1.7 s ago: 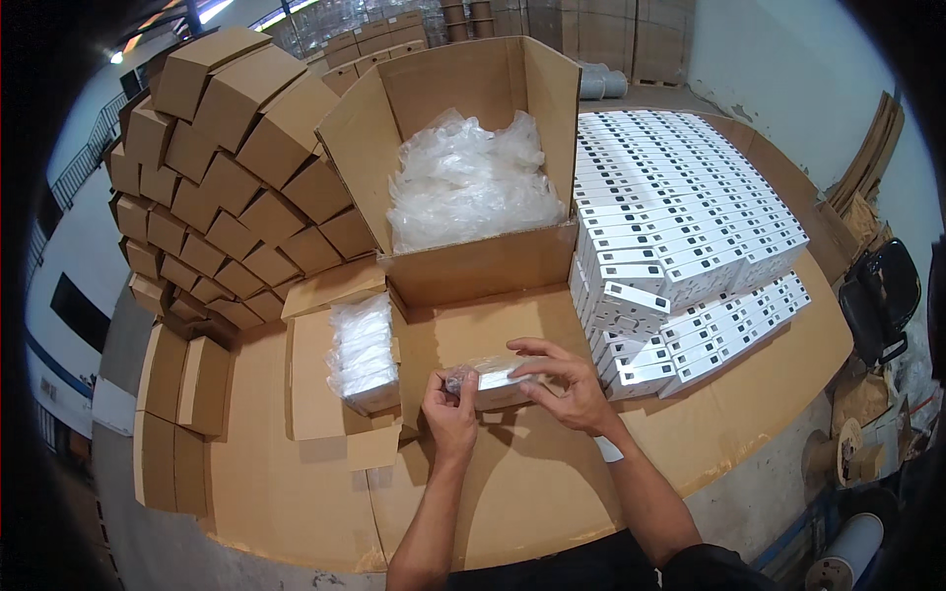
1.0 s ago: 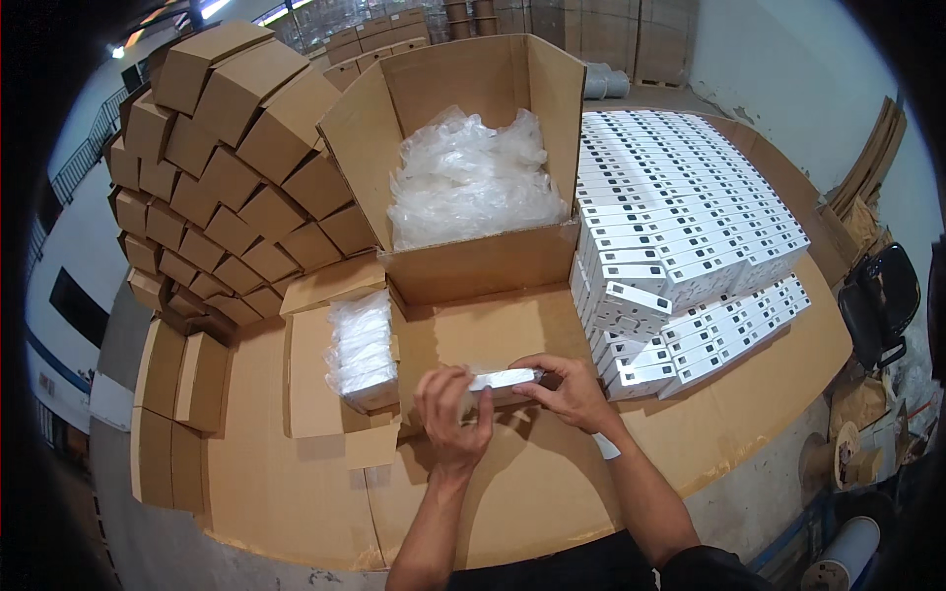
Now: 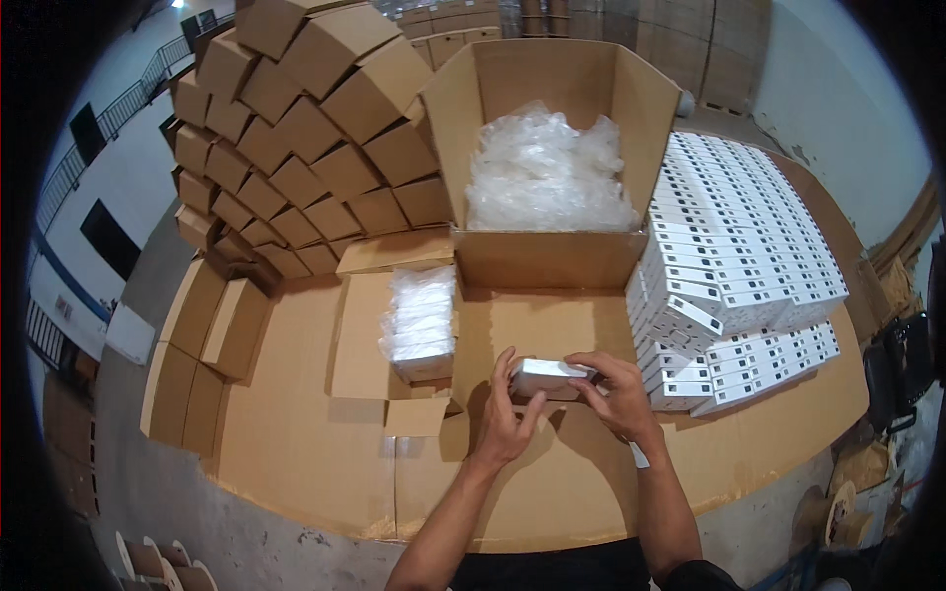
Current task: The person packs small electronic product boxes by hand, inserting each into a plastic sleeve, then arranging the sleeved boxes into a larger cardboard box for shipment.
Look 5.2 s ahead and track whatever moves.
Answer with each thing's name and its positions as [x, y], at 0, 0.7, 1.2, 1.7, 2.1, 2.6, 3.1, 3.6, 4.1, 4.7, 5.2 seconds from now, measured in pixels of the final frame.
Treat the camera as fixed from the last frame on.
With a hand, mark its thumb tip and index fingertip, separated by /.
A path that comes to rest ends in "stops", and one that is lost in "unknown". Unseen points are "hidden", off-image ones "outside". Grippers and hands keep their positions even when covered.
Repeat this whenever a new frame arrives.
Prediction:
white product box in plastic sleeve: [551, 378] [452, 330] [425, 349] [415, 355] stops
small white product box: [723, 402] [723, 402] [723, 402] [723, 402] [723, 402] [723, 402] [723, 402] [723, 402] [722, 407] [696, 437] [607, 405]
left hand: [543, 392]/[514, 352] [537, 476]/[514, 435] [539, 482]/[516, 439] [541, 481]/[517, 442] [542, 482]/[517, 440] [539, 480]/[512, 440] [532, 417]/[523, 382] [522, 366]/[515, 339] [519, 363]/[513, 336] [531, 376]/[531, 351] [537, 368]/[538, 362]
right hand: [577, 381]/[573, 362] [505, 347]/[501, 320] [479, 357]/[463, 338] [468, 368]/[442, 354] [466, 376]/[437, 362] [444, 376]/[444, 366] [551, 422]/[549, 388] [715, 427]/[728, 396] [723, 431]/[729, 411] [703, 461]/[707, 430] [611, 422]/[609, 395]

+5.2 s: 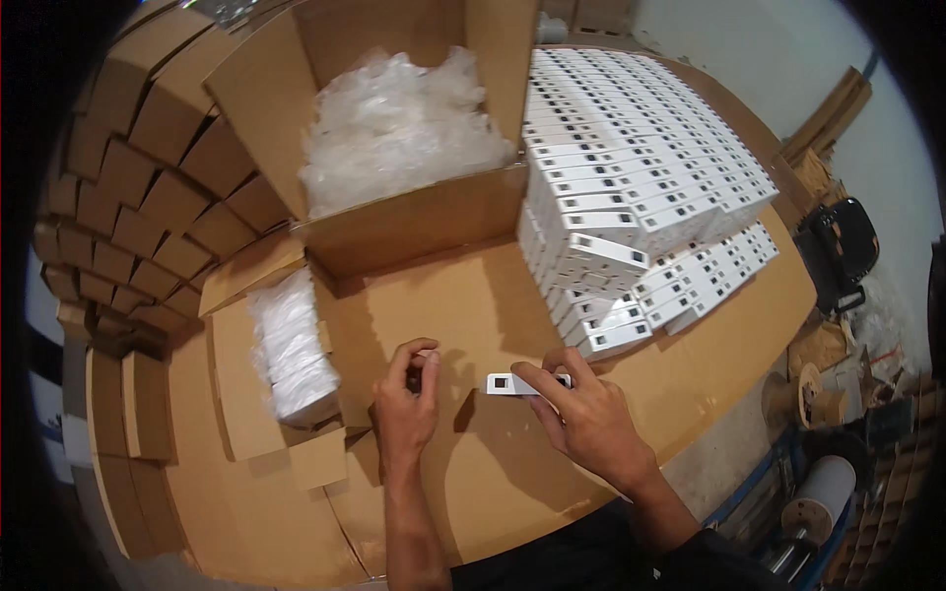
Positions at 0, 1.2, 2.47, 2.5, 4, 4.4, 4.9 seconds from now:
small white product box: [526, 384] [454, 331] stops
clear plastic sleeve: hidden hidden [355, 110] [351, 107] [486, 404] [484, 408] [476, 395]
left hand: [436, 357]/[435, 348] [436, 356]/[420, 330] [349, 107]/[347, 93] [349, 103]/[345, 92] [481, 407]/[479, 388] [459, 382]/[465, 391] [426, 376]/[444, 378]
right hand: [537, 399]/[526, 371] [491, 341]/[491, 303] [515, 367]/[510, 339] [516, 365]/[510, 339] [521, 373]/[510, 371] [495, 388]/[491, 378] [530, 364]/[518, 347]

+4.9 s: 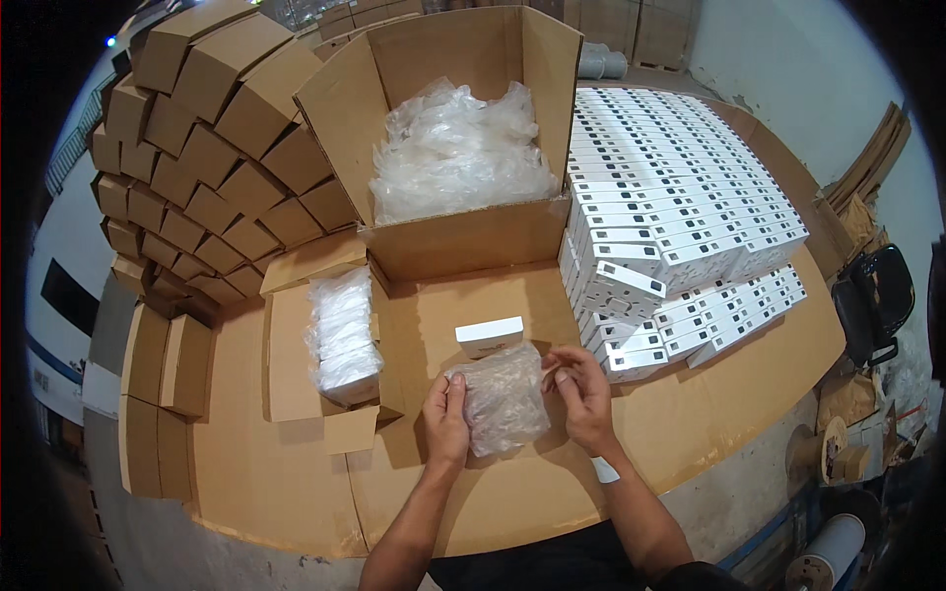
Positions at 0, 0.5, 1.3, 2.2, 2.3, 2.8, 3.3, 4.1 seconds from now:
small white product box: [489, 335] [489, 335] [489, 335] [489, 335] [489, 335] [489, 335] [491, 336] [511, 302]
clear plastic sleeve: [504, 399] [516, 380] [514, 411] [504, 410] [502, 409] [498, 407] [495, 389] [491, 390]
left hand: [461, 375]/[477, 380] [455, 381]/[475, 374] [481, 382]/[484, 391] [497, 388]/[472, 374] [496, 387]/[471, 374] [510, 400]/[483, 376] stops
right hand: [556, 376]/[548, 359] [541, 383]/[542, 392] [546, 371]/[542, 381] [529, 388]/[532, 379] [528, 390]/[530, 382] [515, 390]/[515, 378] [537, 340]/[526, 325] [541, 331]/[561, 310]

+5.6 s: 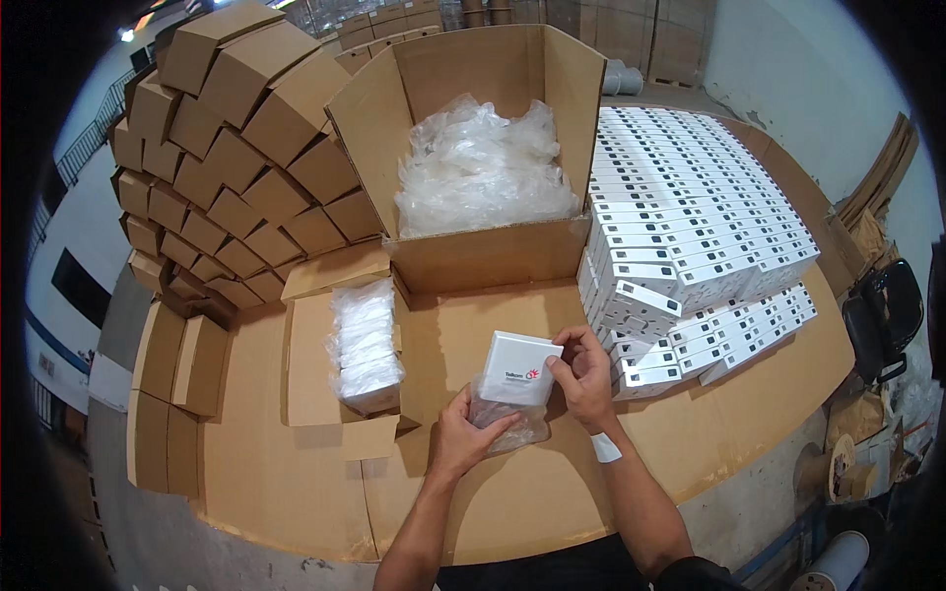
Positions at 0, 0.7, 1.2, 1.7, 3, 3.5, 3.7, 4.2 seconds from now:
small white product box: [520, 369] [503, 363] [506, 388] [505, 395] [506, 388] stops
clear plastic sleeve: [510, 414] [509, 412] [509, 406] [506, 396] [507, 391] [507, 385] stops
left hand: [520, 415]/[502, 387] [471, 376]/[489, 375] [464, 374]/[484, 362] [460, 376]/[481, 359] [499, 388]/[496, 377] [489, 376]/[486, 379] [490, 370]/[482, 371] [490, 362]/[480, 359]
right hand: [551, 359]/[560, 341] [527, 389]/[532, 334] [533, 380]/[527, 360] [540, 364]/[528, 359] [532, 389]/[525, 379] [532, 370]/[540, 379] [533, 364]/[540, 365] [533, 384]/[526, 365]

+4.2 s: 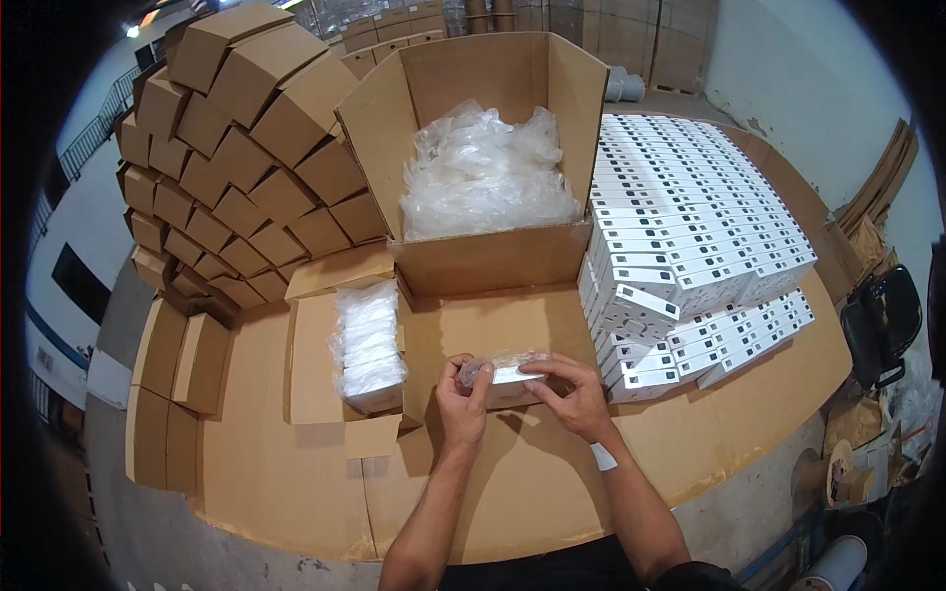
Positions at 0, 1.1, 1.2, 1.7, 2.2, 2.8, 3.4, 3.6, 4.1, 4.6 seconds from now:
small white product box: [510, 384] [513, 387] [510, 386] [496, 364] [376, 381] [354, 406] [369, 412] stops
clear plastic sleeve: [507, 380] [510, 388] [507, 387] [492, 365] [371, 382] [350, 407] [366, 412] stops
left hand: [491, 364]/[481, 361] [502, 387]/[491, 367] [501, 387]/[489, 366] [500, 441]/[458, 400] [501, 498]/[477, 461] [499, 499]/[474, 463] [499, 501]/[473, 468] [500, 496]/[476, 465] [511, 431]/[497, 391] [493, 413]/[486, 381]
right hand: [533, 386]/[527, 367] [533, 389]/[530, 366] [533, 390]/[530, 364] [532, 373]/[531, 347] [434, 390]/[419, 368] [416, 417]/[383, 404] [413, 444]/[393, 411] [414, 444]/[394, 409] [498, 444]/[489, 398] [695, 388]/[709, 351]

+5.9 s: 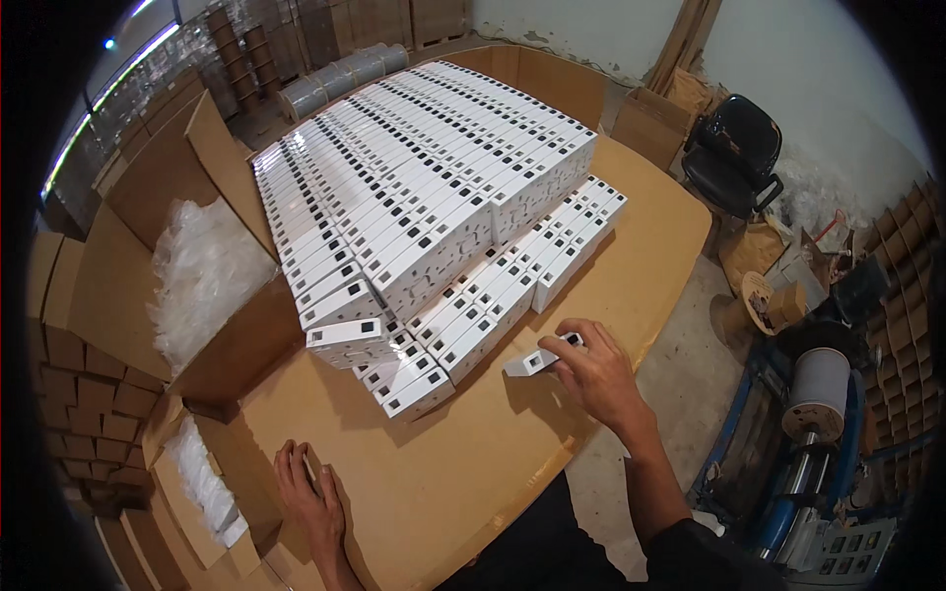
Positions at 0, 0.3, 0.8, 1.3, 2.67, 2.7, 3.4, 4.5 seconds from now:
small white product box: [541, 358] [499, 398] [373, 462] [299, 455] [297, 435] [298, 435] [274, 443] [274, 443]
left hand: [324, 471]/[306, 449] [324, 461]/[308, 442] [324, 459]/[315, 447] [284, 459]/[292, 446] [308, 457]/[287, 438] [308, 457]/[287, 438] [257, 439]/[230, 425] [203, 213]/[193, 204]
right hand: [564, 366]/[548, 345] [521, 405]/[499, 385] [414, 465]/[383, 442] [340, 448]/[309, 439] [344, 422]/[336, 399] [344, 422]/[336, 399] [362, 422]/[343, 391] [367, 431]/[363, 408]

